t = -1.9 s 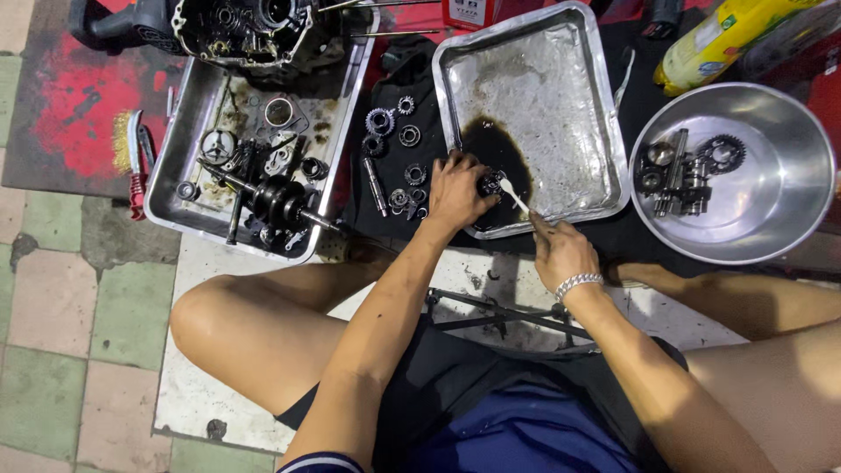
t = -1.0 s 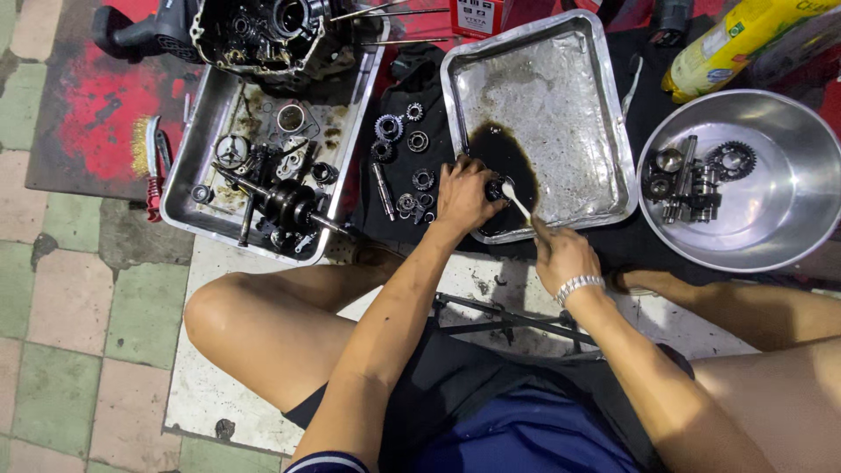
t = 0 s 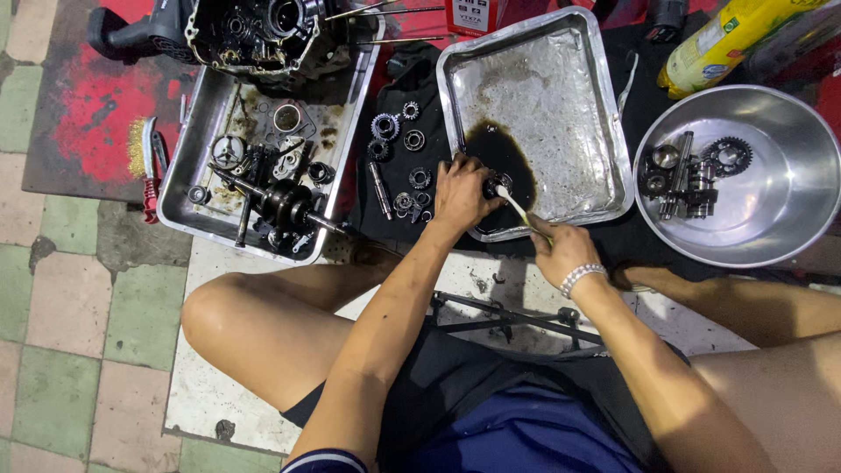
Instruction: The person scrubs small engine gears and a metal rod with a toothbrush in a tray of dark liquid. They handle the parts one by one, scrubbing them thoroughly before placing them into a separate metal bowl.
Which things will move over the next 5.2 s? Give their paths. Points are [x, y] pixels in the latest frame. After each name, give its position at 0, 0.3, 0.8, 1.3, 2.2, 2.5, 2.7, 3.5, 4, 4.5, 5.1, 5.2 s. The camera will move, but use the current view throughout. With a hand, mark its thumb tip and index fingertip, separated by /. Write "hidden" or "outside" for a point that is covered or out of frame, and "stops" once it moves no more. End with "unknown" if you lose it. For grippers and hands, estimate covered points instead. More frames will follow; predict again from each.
white and green toothbrush: [522, 213] [526, 213] [538, 205] [533, 210] [535, 209] [536, 209] [532, 202] [533, 208] [536, 193] [540, 200] [529, 205] [529, 209]
right hand: [539, 237]/[532, 217] [542, 238]/[533, 213] [548, 230]/[547, 207] [545, 236]/[542, 213] [553, 236]/[541, 211] [552, 232]/[541, 210] [553, 232]/[544, 210] [552, 232]/[538, 209] [545, 215]/[540, 192] [550, 224]/[549, 201] [543, 232]/[536, 208] [544, 235]/[536, 210]

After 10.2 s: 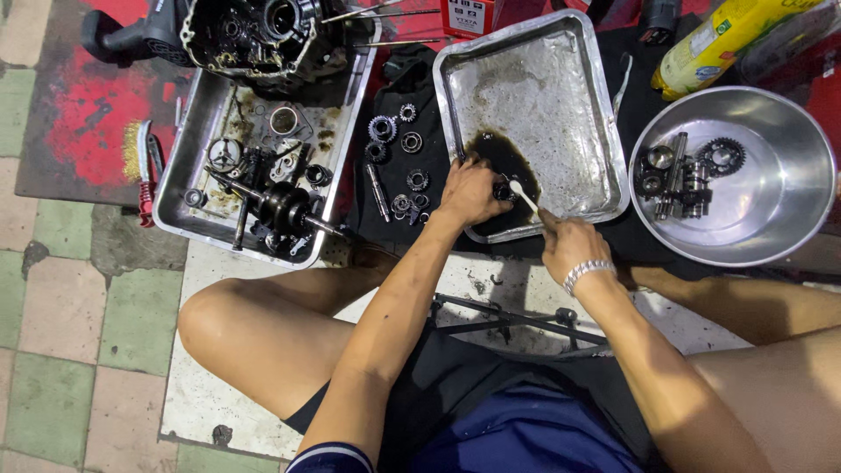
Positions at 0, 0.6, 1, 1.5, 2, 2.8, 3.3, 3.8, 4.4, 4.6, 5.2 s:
left hand: [508, 209]/[499, 183] [510, 210]/[499, 187] [510, 210]/[497, 185] [511, 212]/[499, 190] [516, 207]/[497, 181] [511, 208]/[504, 181] [513, 210]/[500, 186] [510, 210]/[500, 188] [515, 214]/[497, 191] [514, 213]/[499, 195] [513, 215]/[497, 200]

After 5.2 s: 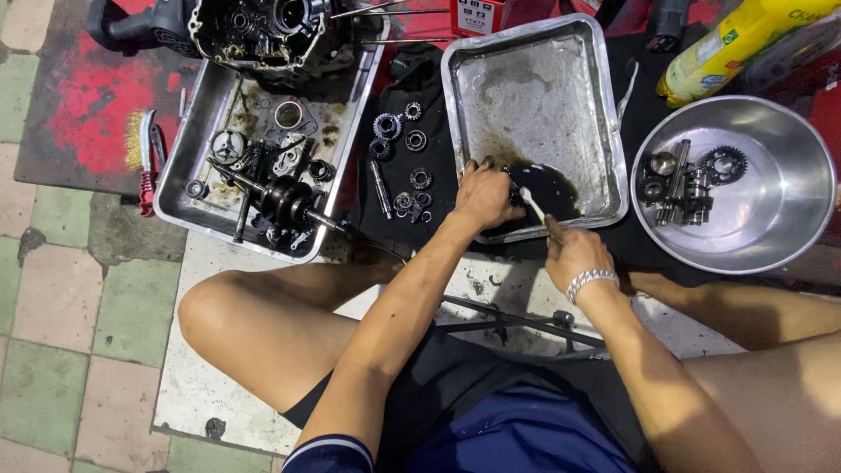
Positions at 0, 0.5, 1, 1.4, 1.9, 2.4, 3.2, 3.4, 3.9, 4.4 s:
white and green toothbrush: [541, 217] [550, 203] [536, 208] [538, 214] [535, 205] [547, 200] [541, 202] [531, 202] [525, 210] [524, 210]
small dark metal gear: [516, 194] [514, 181] [507, 188] [508, 187] [510, 188] [509, 184] [502, 185] stops
left hand: [518, 215]/[503, 199] [507, 205]/[504, 169] [508, 207]/[499, 184] [510, 207]/[496, 186] [511, 206]/[496, 186] [517, 200]/[502, 180] [502, 192]/[490, 176] [505, 203]/[492, 172] [504, 204]/[495, 180] [503, 204]/[495, 181]
right hand: [554, 243]/[547, 217] [556, 232]/[554, 207] [544, 235]/[542, 220] [551, 243]/[542, 215] [546, 234]/[542, 212] [554, 227]/[553, 202] [548, 227]/[548, 202] [538, 226]/[536, 202] [533, 236]/[528, 210] [534, 243]/[529, 214]

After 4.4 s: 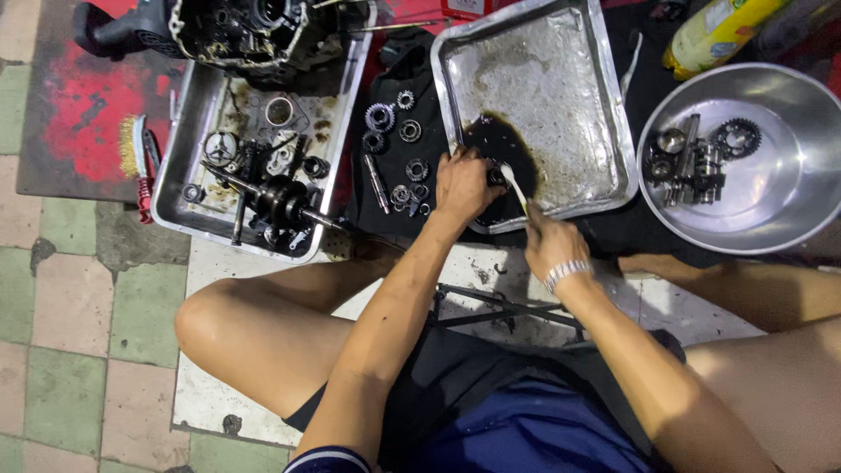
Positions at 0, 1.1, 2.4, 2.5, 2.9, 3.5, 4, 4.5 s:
white and green toothbrush: [522, 198] [520, 191] [523, 192] [522, 189] [526, 188] [522, 190] [526, 199] [539, 206]
left hand: [500, 193]/[491, 170] [501, 194]/[495, 168] [502, 186]/[498, 161] [502, 187]/[497, 161] [503, 187]/[498, 157] [501, 188]/[496, 163] [498, 191]/[499, 145] [483, 187]/[503, 150]
right hand: [534, 233]/[528, 203] [530, 222]/[524, 195] [530, 222]/[528, 193] [532, 220]/[527, 190] [535, 222]/[534, 191] [530, 226]/[528, 197] [537, 230]/[530, 201] [546, 237]/[544, 212]

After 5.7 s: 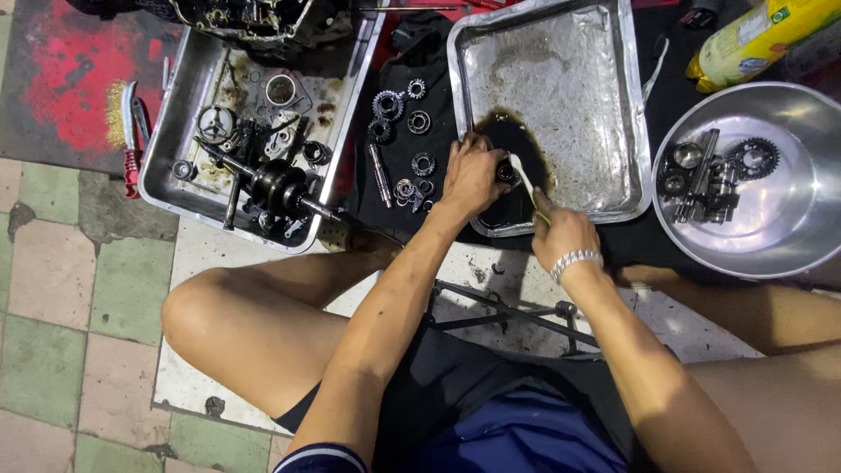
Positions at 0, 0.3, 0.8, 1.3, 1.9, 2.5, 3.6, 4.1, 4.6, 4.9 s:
white and green toothbrush: [531, 191] [534, 198] [552, 203] [536, 207] [531, 185] [537, 197] [539, 210] [534, 203] [535, 189] [534, 199]
right hand: [542, 227]/[538, 195] [546, 230]/[536, 199] [559, 235]/[558, 208] [546, 238]/[542, 206] [538, 218]/[535, 185] [547, 228]/[543, 199] [550, 241]/[545, 210] [545, 234]/[543, 201] [544, 227]/[541, 190] [540, 233]/[538, 196]

